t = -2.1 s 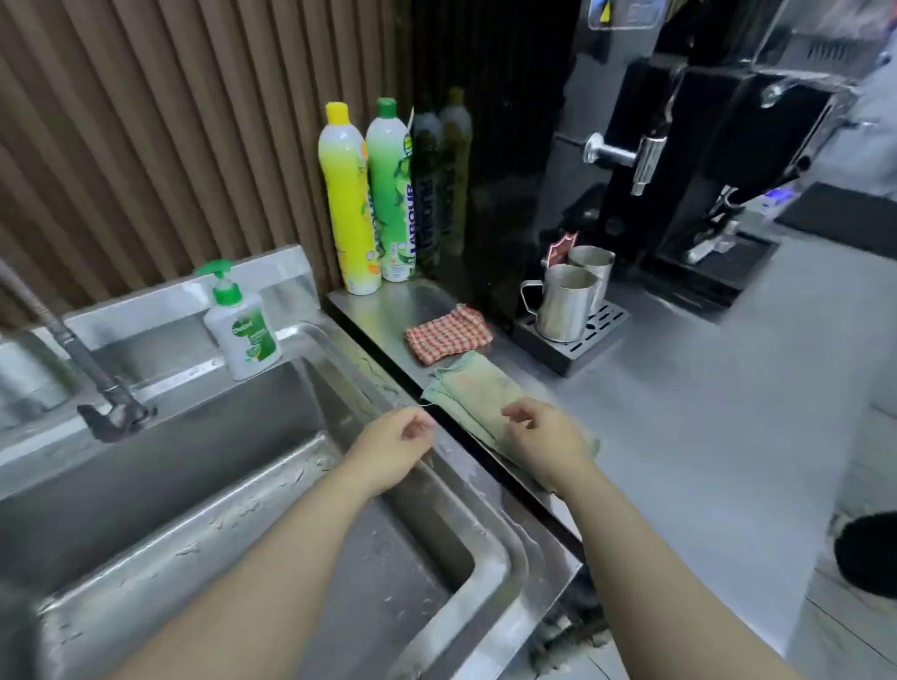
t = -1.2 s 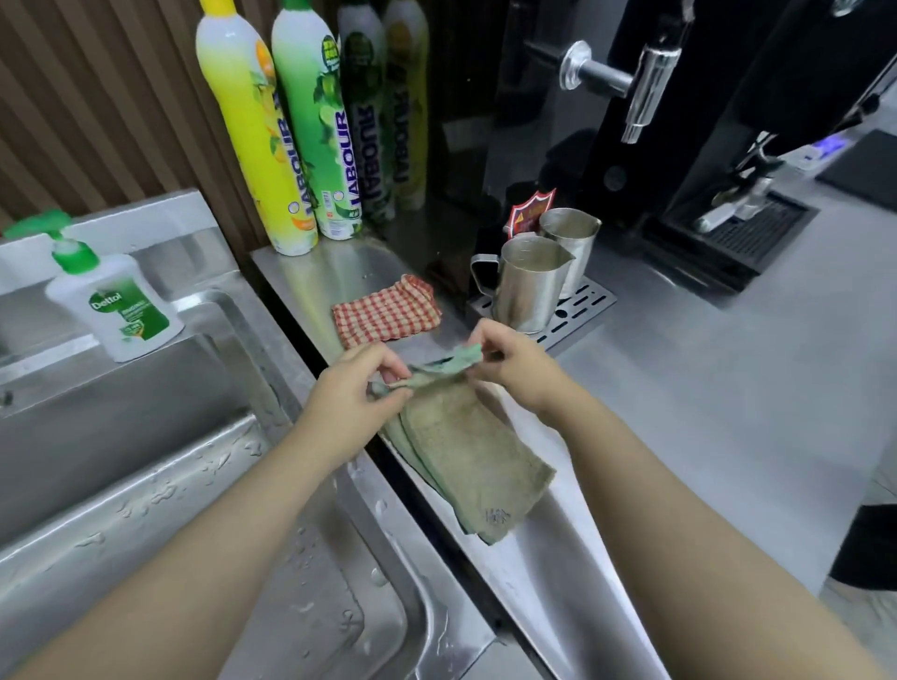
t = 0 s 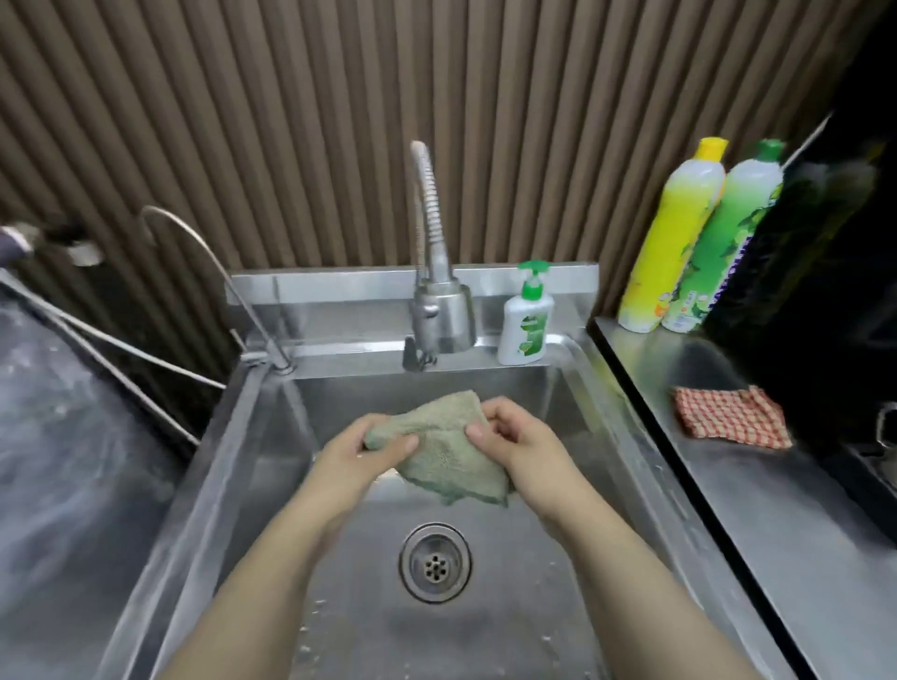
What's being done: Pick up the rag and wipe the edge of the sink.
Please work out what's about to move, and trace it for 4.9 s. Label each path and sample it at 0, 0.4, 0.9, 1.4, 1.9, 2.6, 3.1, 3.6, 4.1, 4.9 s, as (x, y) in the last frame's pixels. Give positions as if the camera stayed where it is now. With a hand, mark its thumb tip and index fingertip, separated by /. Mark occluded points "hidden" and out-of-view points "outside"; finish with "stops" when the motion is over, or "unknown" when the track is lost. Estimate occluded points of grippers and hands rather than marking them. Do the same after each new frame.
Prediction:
green cleaning rag: (443, 449) (327, 416) (340, 367) (339, 364) (323, 365) (365, 368) (260, 285) (268, 294) (339, 319) (355, 320)
left hand: (419, 446)/(407, 427) (313, 407)/(292, 389) (267, 380)/(262, 367) (258, 394)/(260, 372) (258, 393)/(260, 371) (259, 392)/(259, 372) (251, 391)/(257, 370) (250, 390)/(258, 368) (250, 389)/(259, 371) (261, 397)/(260, 389)
right hand: (456, 428)/(455, 429) (359, 411)/(365, 393) (312, 379)/(319, 353) (303, 368)/(317, 344) (292, 366)/(302, 342) (347, 358)/(360, 341) (281, 315)/(251, 288) (290, 325)/(244, 309) (335, 348)/(307, 331) (335, 312)/(375, 317)

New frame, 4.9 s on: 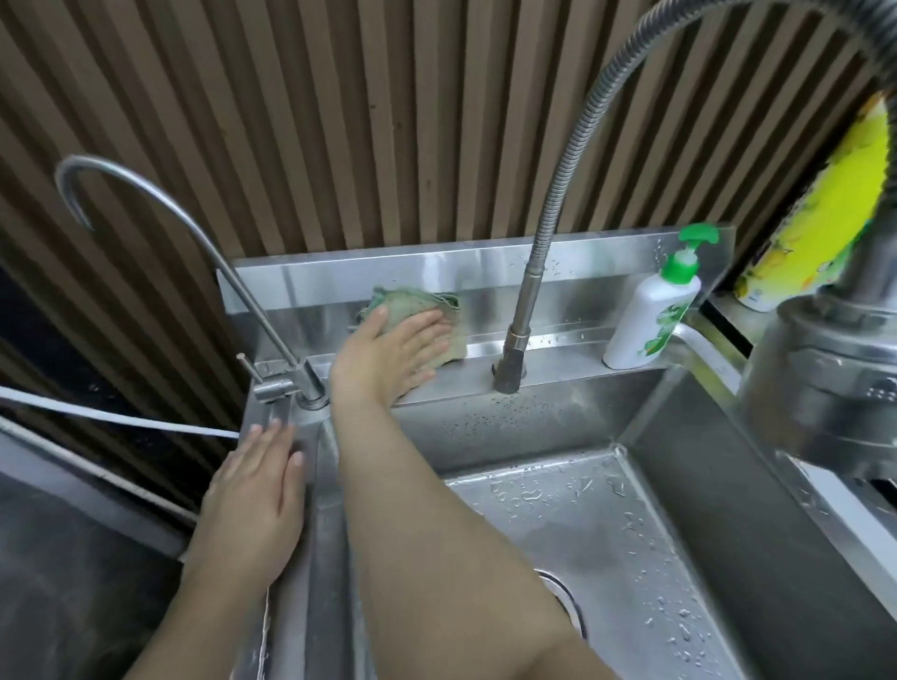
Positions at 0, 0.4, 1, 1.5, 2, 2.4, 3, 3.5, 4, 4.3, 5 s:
green cleaning rag: (412, 322) (444, 321) (440, 390) (447, 373) (408, 383) (376, 393) (250, 494) (258, 490) (268, 454) (229, 642) (253, 533)
left hand: (298, 457)/(285, 434) (290, 460)/(285, 431) (291, 456)/(286, 427) (293, 457)/(285, 427) (292, 458)/(284, 428) (283, 455)/(281, 425) outside/(262, 675) outside outside/(259, 677) outside outside
right hand: (385, 314)/(437, 316) (427, 313)/(481, 311) (414, 406)/(451, 370) (411, 388)/(438, 350) (389, 403)/(391, 362) (369, 424)/(350, 387) (224, 497)/(203, 473) (245, 496)/(212, 471) (286, 462)/(237, 448) (284, 666)/(205, 660) (267, 545)/(212, 535)

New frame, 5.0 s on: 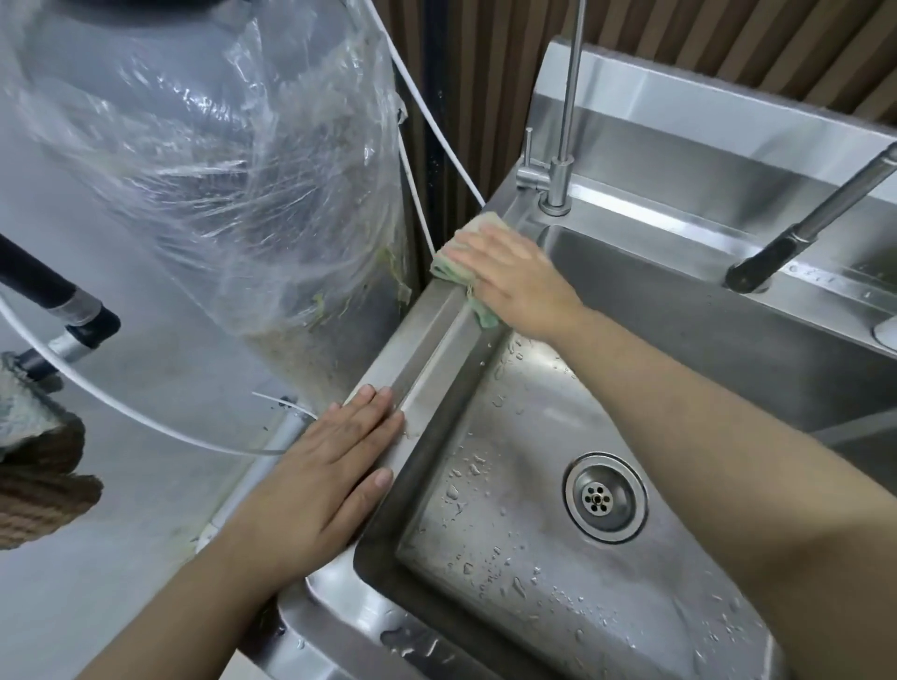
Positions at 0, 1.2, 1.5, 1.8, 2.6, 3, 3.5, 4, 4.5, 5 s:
green cleaning rag: (474, 264) (433, 344) (348, 465) (314, 499) (334, 593) (353, 602) (339, 633) outside outside outside
left hand: (392, 465)/(402, 408) (248, 625)/(285, 526) (238, 668)/(279, 573) (171, 672)/(234, 566) (281, 594)/(329, 515) (303, 638)/(324, 553) (259, 648)/(307, 563) (295, 629)/(345, 561) (295, 637)/(345, 563) outside
right hand: (479, 277)/(451, 248) (410, 352)/(408, 309) (345, 476)/(320, 428) (296, 538)/(271, 477) (357, 585)/(358, 545) (487, 640)/(483, 581) (378, 636)/(394, 579) outside outside outside

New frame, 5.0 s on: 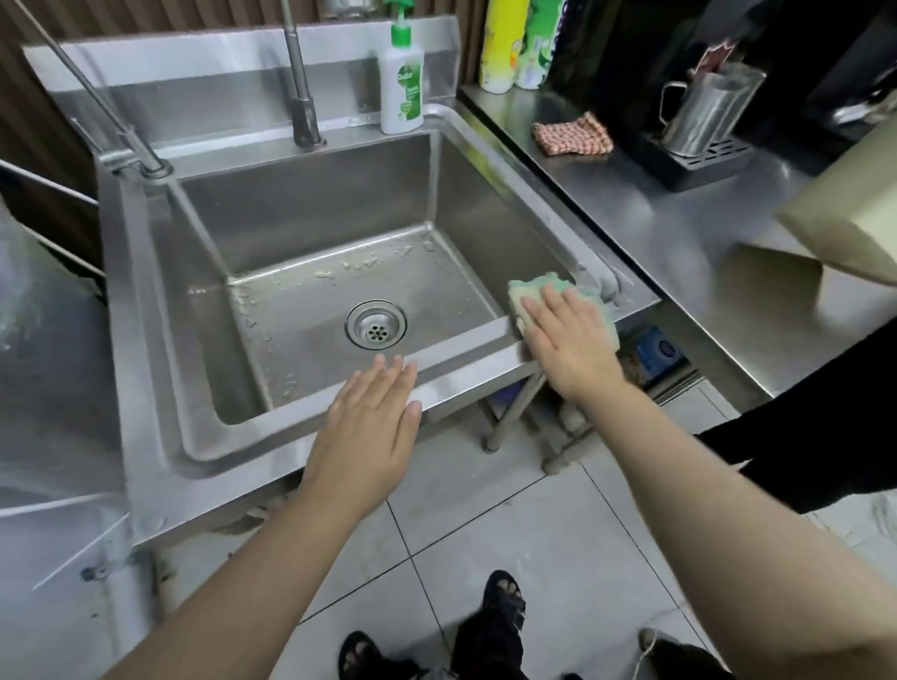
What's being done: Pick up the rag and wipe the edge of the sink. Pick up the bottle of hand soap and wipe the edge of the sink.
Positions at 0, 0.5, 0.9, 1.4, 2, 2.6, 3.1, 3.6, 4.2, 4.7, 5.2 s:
green cleaning rag: (558, 308) (606, 285) (587, 290) (619, 269) (584, 248) (491, 155) (467, 131) (448, 109) (447, 111) (449, 109) (365, 118)
white hand soap bottle with green pump: (402, 81) (402, 81) (402, 81) (402, 81) (402, 81) (402, 81) (402, 81) (402, 81) (402, 81) (384, 73) (321, 151)
left hand: (412, 399)/(405, 366) (425, 399)/(410, 377) (530, 331)/(510, 311) (581, 321)/(565, 302) (590, 319)/(579, 291) (550, 235)/(553, 214) (542, 229)/(553, 214) (500, 182)/(503, 161) (455, 122)/(454, 109) (395, 71)/(371, 57) (343, 150)/(311, 132)
right hand: (532, 318)/(536, 291) (575, 302)/(561, 292) (579, 305)/(553, 282) (614, 290)/(579, 274) (593, 266)/(571, 242) (497, 172)/(483, 153) (466, 144)/(452, 131) (447, 123)/(435, 110) (445, 118)/(432, 106) (440, 115)/(432, 97) (349, 130)/(338, 105)

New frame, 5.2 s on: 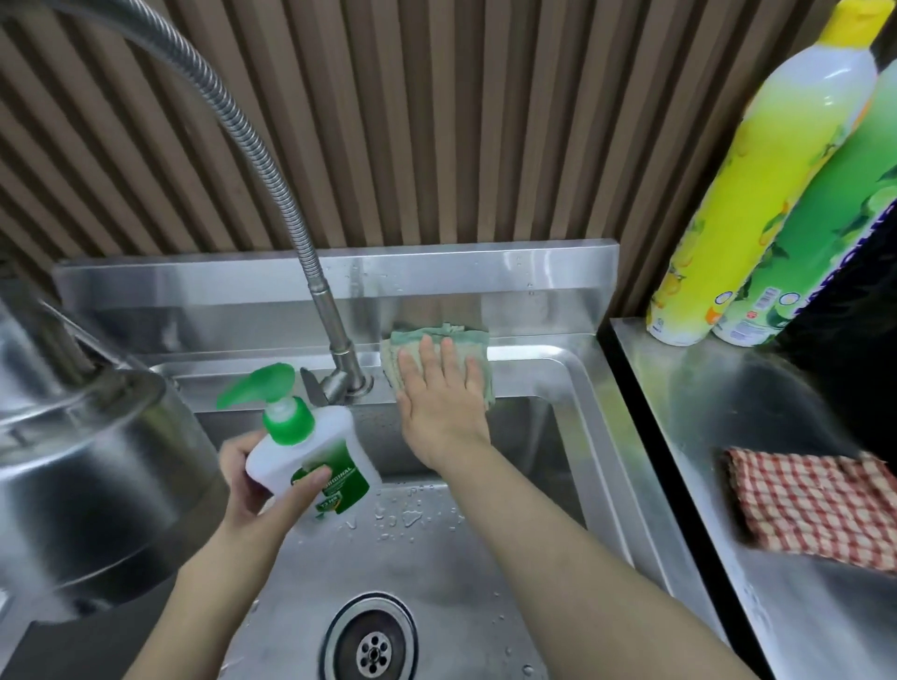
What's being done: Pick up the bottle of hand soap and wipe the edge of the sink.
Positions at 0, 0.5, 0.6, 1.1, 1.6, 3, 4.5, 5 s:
green cleaning rag: (437, 365) (449, 390) (435, 393) (461, 380) (364, 374) (441, 260) (426, 313) (460, 301)
white hand soap bottle with green pump: (314, 456) (340, 476) (341, 476) (337, 481) (320, 485) (395, 462) (393, 489) (403, 493)
left hand: (335, 478)/(294, 441) (363, 495)/(321, 459) (366, 497)/(325, 460) (357, 502)/(321, 466) (354, 509)/(305, 468) (419, 483)/(382, 445) (417, 527)/(381, 469) (426, 540)/(385, 475)
right hand: (404, 384)/(406, 341) (424, 413)/(401, 385) (412, 425)/(384, 400) (441, 378)/(427, 350) (377, 366)/(352, 353) (422, 312)/(400, 270) (453, 354)/(402, 342) (471, 336)/(413, 332)

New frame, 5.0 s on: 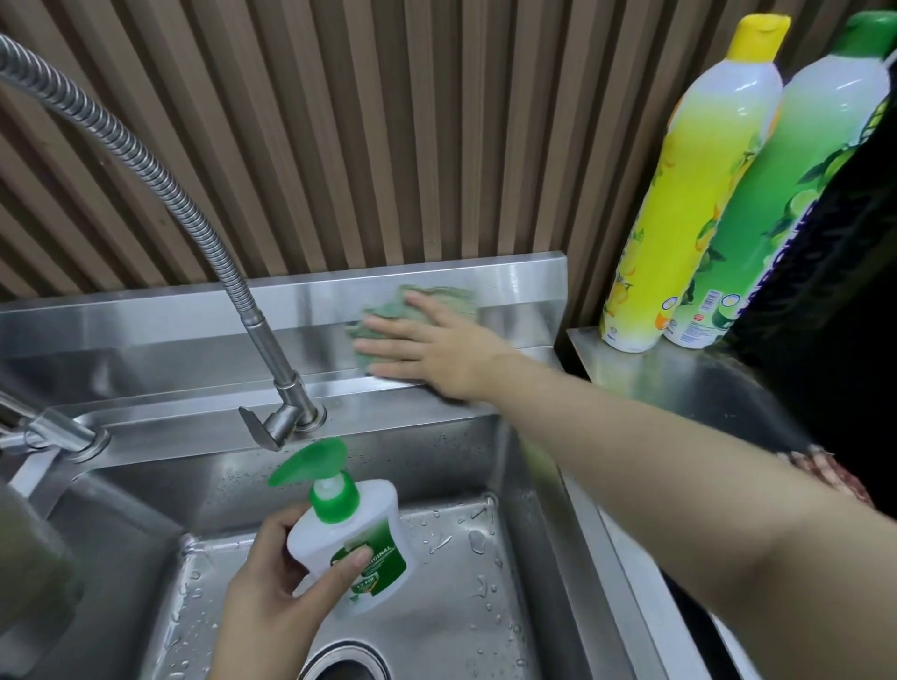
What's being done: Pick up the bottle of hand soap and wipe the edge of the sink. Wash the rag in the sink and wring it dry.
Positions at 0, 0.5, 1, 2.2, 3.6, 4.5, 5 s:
green cleaning rag: (413, 322) (529, 291) (369, 379) (549, 437) outside outside outside
white hand soap bottle with green pump: (350, 538) (366, 533) (327, 565) (478, 350) (439, 374) stops
left hand: (377, 588)/(335, 517) (388, 592)/(350, 510) (367, 622)/(322, 543) (482, 355)/(463, 320) outside outside outside/(255, 660)
right hand: (427, 357)/(365, 358) (524, 333)/(480, 300) (347, 410)/(317, 381) (535, 445)/(517, 415) outside outside/(287, 675) outside

